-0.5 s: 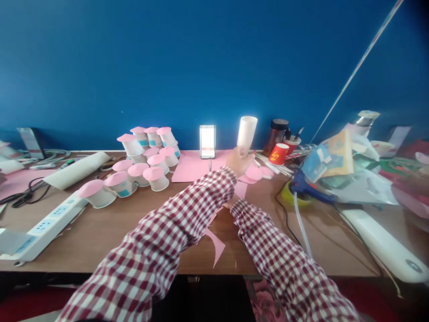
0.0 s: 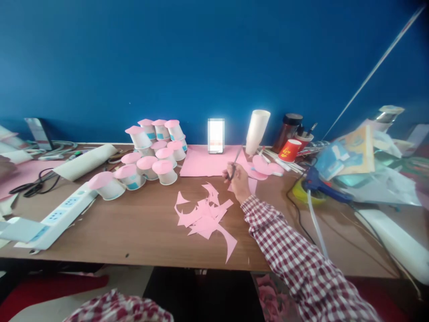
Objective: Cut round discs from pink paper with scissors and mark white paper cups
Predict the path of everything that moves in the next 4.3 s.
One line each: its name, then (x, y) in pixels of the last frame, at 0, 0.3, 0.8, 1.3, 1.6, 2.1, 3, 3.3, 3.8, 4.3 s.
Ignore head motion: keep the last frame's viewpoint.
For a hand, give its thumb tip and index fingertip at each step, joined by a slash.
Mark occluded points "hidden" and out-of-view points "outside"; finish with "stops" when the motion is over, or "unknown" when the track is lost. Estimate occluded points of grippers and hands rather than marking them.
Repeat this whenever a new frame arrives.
scissors: (234, 168) (235, 167) (242, 166) (241, 166) (241, 166) (240, 165) (261, 162) (260, 163) (262, 162) (247, 164)
small pink paper square: (251, 186) (251, 186) (251, 186) (251, 186) (251, 186) (251, 186) (251, 186) (246, 188) (245, 187) (212, 165)
right hand: (228, 165)/(228, 164) (231, 164)/(230, 164) (239, 161)/(239, 160) (235, 162)/(236, 162) (235, 163)/(236, 162) (235, 162)/(235, 162) (260, 155)/(256, 162) (260, 155)/(256, 162) (258, 155)/(256, 160) (240, 161)/(245, 158)

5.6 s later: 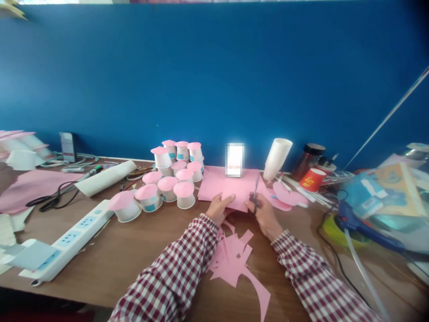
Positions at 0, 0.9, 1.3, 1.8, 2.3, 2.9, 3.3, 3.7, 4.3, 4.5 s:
scissors: (255, 197) (249, 201) (255, 197) (253, 210) (248, 213) (244, 203) (249, 195) (248, 194) stops
small pink paper square: (236, 194) (233, 191) (229, 191) (235, 195) (232, 195) (228, 190) (227, 188) stops
left hand: (236, 195)/(236, 193) (238, 196)/(237, 200) (232, 193)/(231, 192) (235, 197)/(238, 197) (233, 196)/(238, 201) (229, 192)/(232, 193) (227, 192)/(227, 192) (231, 190)/(230, 192) stops
right hand: (246, 201)/(249, 194) (240, 205)/(245, 197) (248, 199)/(257, 206) (243, 205)/(248, 204) (240, 214)/(241, 212) (244, 205)/(242, 198) (248, 199)/(247, 193) (246, 199)/(246, 195) stops

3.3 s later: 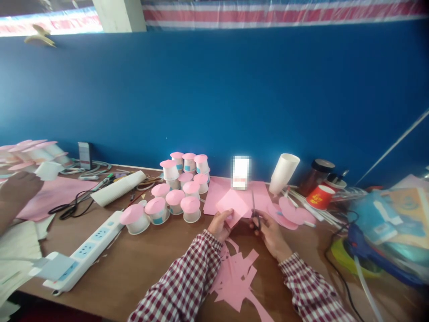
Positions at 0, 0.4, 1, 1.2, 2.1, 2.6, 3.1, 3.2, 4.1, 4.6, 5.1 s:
scissors: (255, 213) (253, 212) (252, 215) (251, 213) (250, 215) (250, 216) (249, 216) (246, 217) (245, 222) stops
right hand: (254, 218)/(253, 210) (252, 217)/(251, 211) (250, 218)/(250, 212) (250, 219)/(250, 213) (249, 220)/(249, 214) (249, 222)/(248, 214) (245, 226)/(245, 215) (244, 228)/(243, 216) stops

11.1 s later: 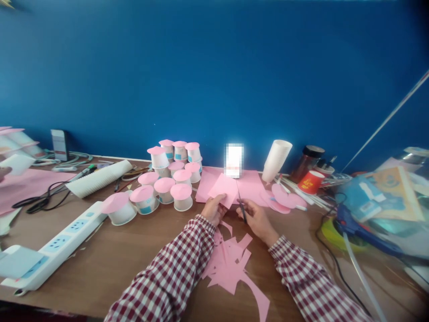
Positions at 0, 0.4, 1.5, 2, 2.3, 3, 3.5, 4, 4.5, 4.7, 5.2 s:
scissors: (241, 204) (241, 203) (241, 204) (241, 204) (241, 204) (241, 204) (242, 203) (244, 201) (246, 203) (250, 202) (257, 198)
small pink paper square: (225, 190) (225, 189) (225, 190) (225, 189) (225, 190) (225, 190) (226, 190) (229, 190) (231, 190) (234, 190) (239, 197)
right hand: (237, 211)/(237, 202) (238, 209)/(237, 201) (237, 210)/(236, 201) (238, 210)/(236, 201) (238, 210)/(237, 202) (238, 209)/(236, 201) (238, 208)/(237, 201) (240, 207)/(238, 199) (244, 208)/(242, 200) (246, 208)/(245, 200) (253, 205)/(254, 197)

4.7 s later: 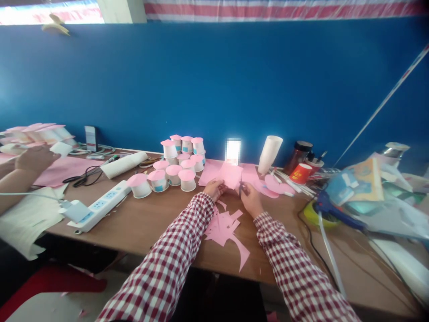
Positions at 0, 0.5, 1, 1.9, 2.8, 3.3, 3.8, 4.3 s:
small pink paper square: (230, 175) (234, 182) (231, 187) stops
pile of pink paper scraps: (224, 226) (224, 226) (224, 226) (220, 220) (216, 217) (216, 218) (221, 216) (226, 219)
left hand: (225, 180)/(223, 180) (226, 180)/(225, 179) (214, 185)/(215, 184) (241, 241)/(233, 208) (229, 218)/(230, 204) (229, 228)/(232, 213) (214, 220)/(218, 208) (232, 238)/(233, 204)

